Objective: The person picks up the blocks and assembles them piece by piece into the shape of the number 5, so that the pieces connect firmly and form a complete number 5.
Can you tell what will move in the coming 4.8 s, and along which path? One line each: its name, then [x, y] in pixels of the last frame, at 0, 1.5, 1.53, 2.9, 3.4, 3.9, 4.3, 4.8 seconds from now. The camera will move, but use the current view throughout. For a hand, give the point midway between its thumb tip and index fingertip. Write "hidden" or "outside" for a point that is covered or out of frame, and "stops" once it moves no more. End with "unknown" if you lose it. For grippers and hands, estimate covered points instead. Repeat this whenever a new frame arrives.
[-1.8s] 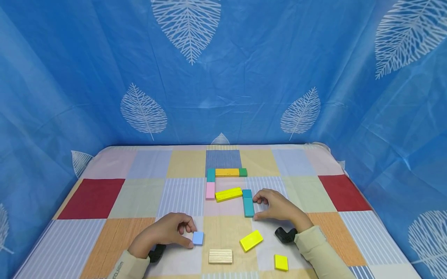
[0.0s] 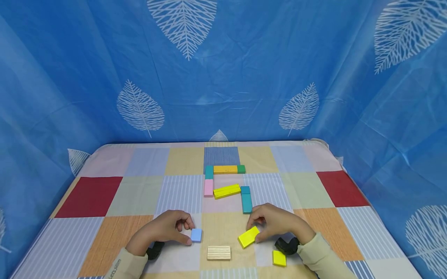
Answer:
short yellow rectangular block: [249, 236] [242, 224] [243, 224] [243, 221] [242, 222] [235, 223] stops
right hand: [252, 237] [245, 226] [245, 226] [246, 223] [243, 221] [236, 224] [228, 230] [221, 243]

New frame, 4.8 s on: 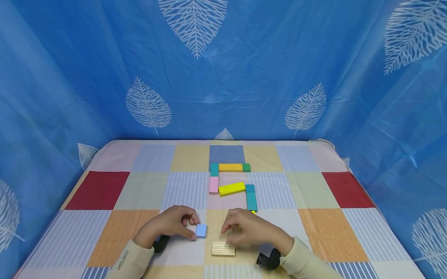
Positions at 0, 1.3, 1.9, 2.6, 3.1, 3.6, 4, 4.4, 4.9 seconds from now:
natural wood striped block: [223, 249] [223, 240] [224, 231] [225, 225] stops
right hand: [226, 240] [226, 242] [226, 235] [227, 227] [227, 225] [228, 224] [230, 220] [241, 216] [258, 224]

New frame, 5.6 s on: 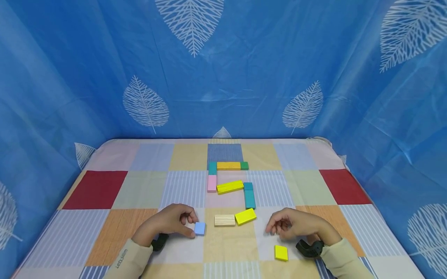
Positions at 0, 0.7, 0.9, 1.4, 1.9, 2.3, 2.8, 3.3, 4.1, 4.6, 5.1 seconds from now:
light blue square block: [200, 229] [200, 229] [202, 227] [207, 222] stops
small yellow square block: [281, 253] [282, 255] [282, 257] [282, 257] [279, 253] [273, 245] [260, 223] [246, 210] [227, 203] [219, 202] [214, 204]
left hand: [196, 232] [196, 232] [198, 231] [203, 225] stops
right hand: [276, 238] [282, 252] [283, 254] [284, 257] [281, 255] [275, 246] [262, 225] [249, 213] [230, 205] [221, 203] [217, 205]

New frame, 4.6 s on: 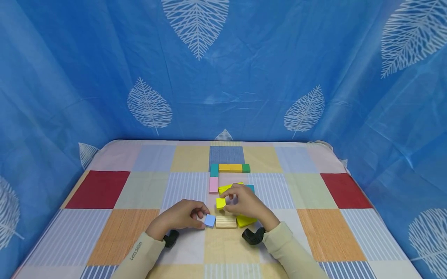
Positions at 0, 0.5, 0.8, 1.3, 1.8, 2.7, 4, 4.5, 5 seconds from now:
small yellow square block: [221, 203] [216, 205] [217, 205] [217, 206] [217, 206] [217, 206] [202, 206] [202, 209] [204, 211]
left hand: [208, 224] [208, 224] [208, 224] [207, 224] [207, 224] [212, 210] [202, 209] [203, 211] [205, 213]
right hand: [223, 205] [219, 207] [221, 204] [236, 202] [253, 205] [256, 217] stops

